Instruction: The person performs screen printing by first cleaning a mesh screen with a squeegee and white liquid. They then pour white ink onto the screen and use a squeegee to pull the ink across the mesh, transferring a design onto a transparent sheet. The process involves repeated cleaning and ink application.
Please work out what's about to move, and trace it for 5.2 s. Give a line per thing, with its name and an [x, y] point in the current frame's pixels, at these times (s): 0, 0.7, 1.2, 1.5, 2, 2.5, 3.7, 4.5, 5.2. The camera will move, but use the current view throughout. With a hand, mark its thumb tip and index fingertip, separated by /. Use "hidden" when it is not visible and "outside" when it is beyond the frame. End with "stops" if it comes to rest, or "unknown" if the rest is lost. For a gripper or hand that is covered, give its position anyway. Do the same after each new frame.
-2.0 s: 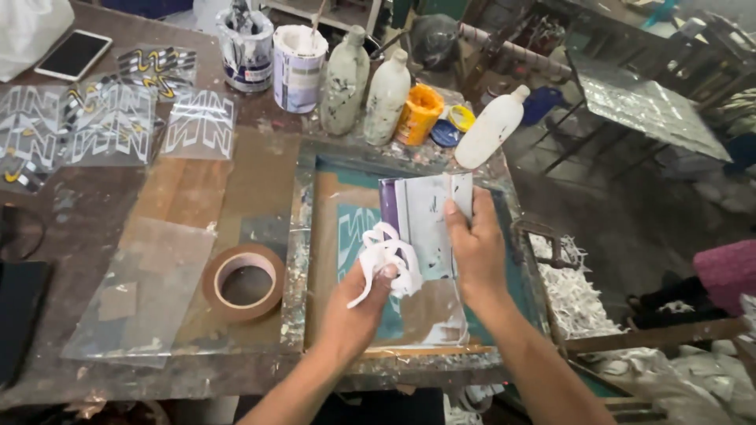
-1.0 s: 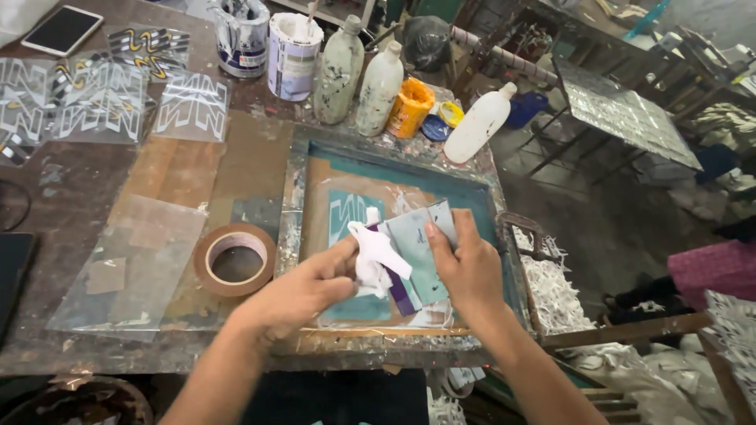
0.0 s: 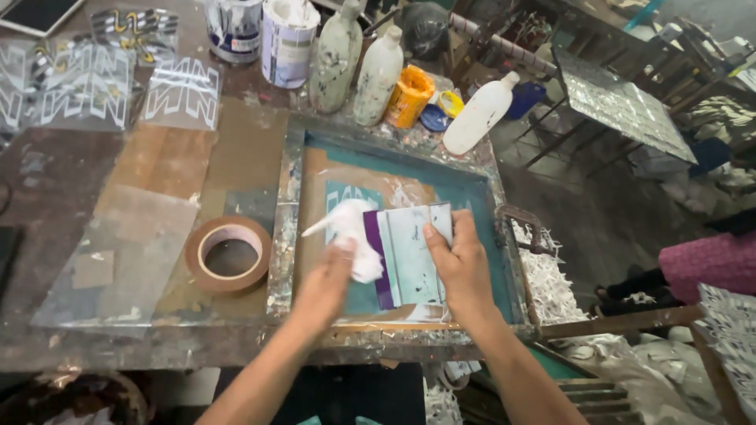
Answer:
metal squeegee with purple blade: [409, 256] [436, 228] [410, 220] [475, 309] [494, 271] [498, 302] stops
white cloth rag: [352, 236] [345, 240] [445, 275] [430, 294] [344, 185] [352, 187] [343, 195] [363, 212] [343, 268]
left hand: [338, 246]/[360, 268] [346, 260]/[348, 258] [426, 292]/[412, 224] [397, 272]/[411, 255] [339, 170]/[334, 165] [327, 216]/[328, 217] [332, 199]/[338, 197] [349, 210]/[361, 198] [326, 260]/[330, 262]
right hand: [432, 228]/[442, 227] [459, 199]/[467, 202] [425, 255]/[411, 252] [443, 294]/[422, 287] [511, 257]/[490, 254] [528, 301]/[524, 289] [522, 305]/[522, 295] stops

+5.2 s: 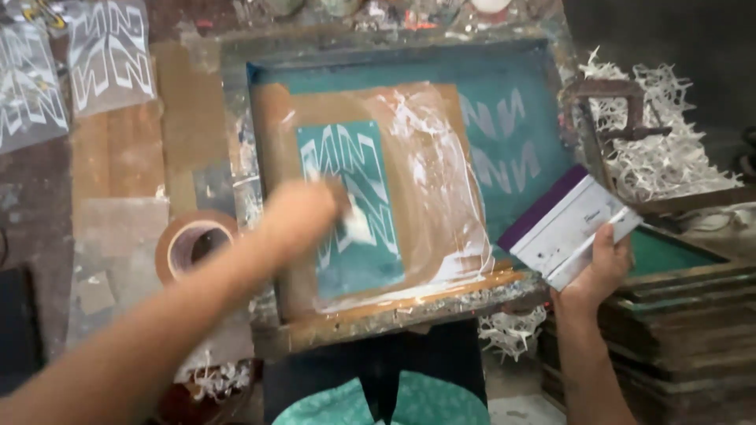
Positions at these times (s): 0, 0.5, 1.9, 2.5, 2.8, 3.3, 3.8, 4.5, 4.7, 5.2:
metal squeegee with purple blade: [569, 227] [568, 227] [555, 223] [560, 223] [554, 221] [587, 201] [617, 185] hidden hidden hidden
white cloth rag: [354, 220] [353, 213] [377, 154] [389, 150] [372, 282] [301, 238] [239, 306] outside outside hidden
framed teal mesh printing screen: [404, 183] [404, 183] [404, 183] [404, 183] [404, 183] [404, 183] [404, 183] outside outside outside
left hand: [330, 216]/[338, 216] [331, 205]/[327, 207] [357, 162]/[360, 158] [372, 159]/[373, 154] [352, 279]/[366, 272] [286, 239]/[293, 205] [236, 314]/[212, 298] outside outside outside
right hand: [606, 229]/[609, 209] [605, 228]/[609, 206] [596, 222]/[597, 208] [598, 221]/[595, 208] [595, 217]/[596, 204] [629, 214]/[613, 196] [611, 217]/[614, 183] outside outside outside

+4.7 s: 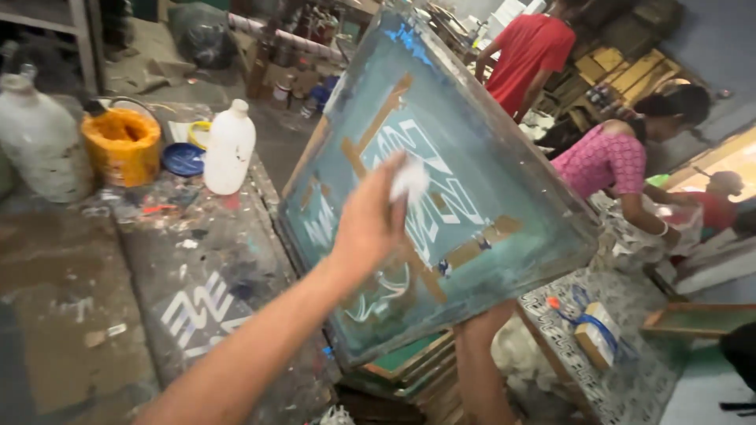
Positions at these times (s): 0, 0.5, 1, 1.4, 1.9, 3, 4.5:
white cloth rag: [411, 179] [489, 197] [411, 88] [386, 101] [390, 179] [496, 168] [139, 196]
framed teal mesh printing screen: [419, 195] [433, 192] [428, 195] [429, 193] [434, 199] [432, 197] [302, 224]
left hand: [399, 195]/[404, 159] [493, 268]/[488, 187] [458, 177]/[433, 105] [426, 167]/[402, 110] [421, 232]/[396, 175] [497, 261]/[493, 171] [105, 343]/[111, 290]
right hand: [509, 279]/[498, 262] [515, 294]/[514, 274] [528, 297]/[517, 281] [526, 300]/[517, 284] [536, 309]/[525, 292] [528, 304]/[513, 290] [391, 385]/[390, 365]

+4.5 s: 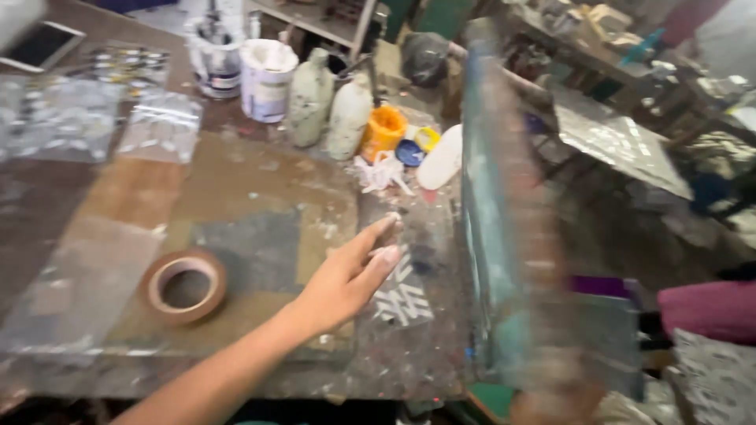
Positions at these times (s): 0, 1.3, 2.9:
metal squeegee with purple blade: [602, 319] [368, 387] [447, 307]
framed teal mesh printing screen: [514, 230] [366, 269] [366, 269]
roll of brown tape: [183, 287] [102, 288] [139, 278]
left hand: [390, 250]/[388, 222] [132, 338]/[107, 311] outside/[224, 399]
right hand: [544, 405]/[546, 388] [385, 395]/[366, 381] [446, 316]/[454, 290]

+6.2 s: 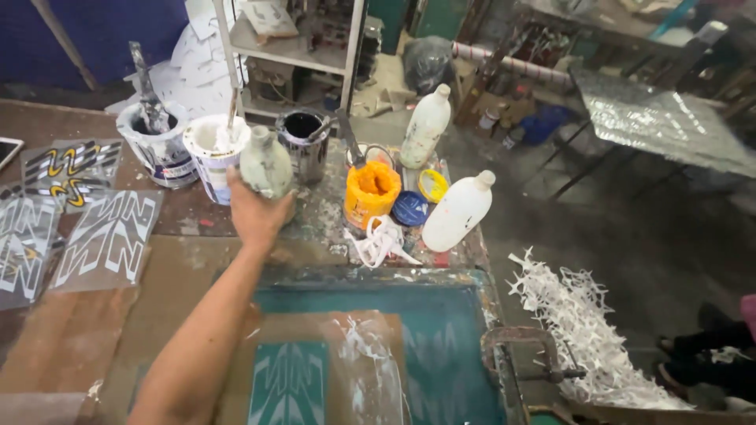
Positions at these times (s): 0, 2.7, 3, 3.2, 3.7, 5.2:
metal squeegee with purple blade: hidden hidden [416, 361] [363, 401] outside outside
paint-stained greenish plastic bottle: [266, 165] [241, 191] stops
can of black ink: [304, 144] [134, 383] outside stops
ink-crusted metal spatula: [321, 125] [173, 411] outside outside outside outside
left hand: [292, 191]/[225, 167] [148, 423]/[46, 400] outside outside outside outside

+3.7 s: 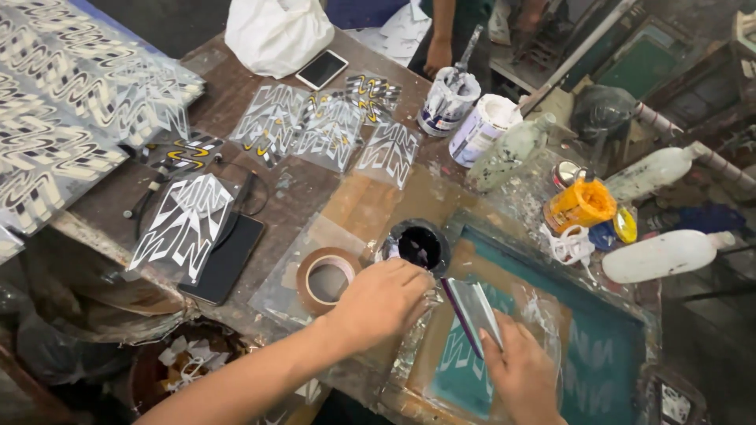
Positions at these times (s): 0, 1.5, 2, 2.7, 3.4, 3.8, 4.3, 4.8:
metal squeegee with purple blade: [472, 314] [461, 340] [453, 338] [479, 323] [447, 296] [441, 293] [444, 285] [464, 256]
ink-crusted metal spatula: [428, 289] [418, 234] [433, 222] [399, 211] [400, 215] [405, 216] [406, 222] [415, 235]
left hand: [423, 303]/[429, 285] [432, 233]/[422, 226] [442, 227]/[431, 221] [391, 181]/[382, 183] [385, 183]/[375, 179] [392, 187]/[384, 183] [396, 195]/[385, 191] [407, 221]/[396, 209]
right hand: [485, 333]/[496, 311] [476, 345]/[468, 332] [470, 345]/[467, 333] [499, 333]/[491, 321] [459, 311]/[457, 296] [452, 306]/[449, 294] [454, 298]/[451, 286] [469, 273]/[473, 258]

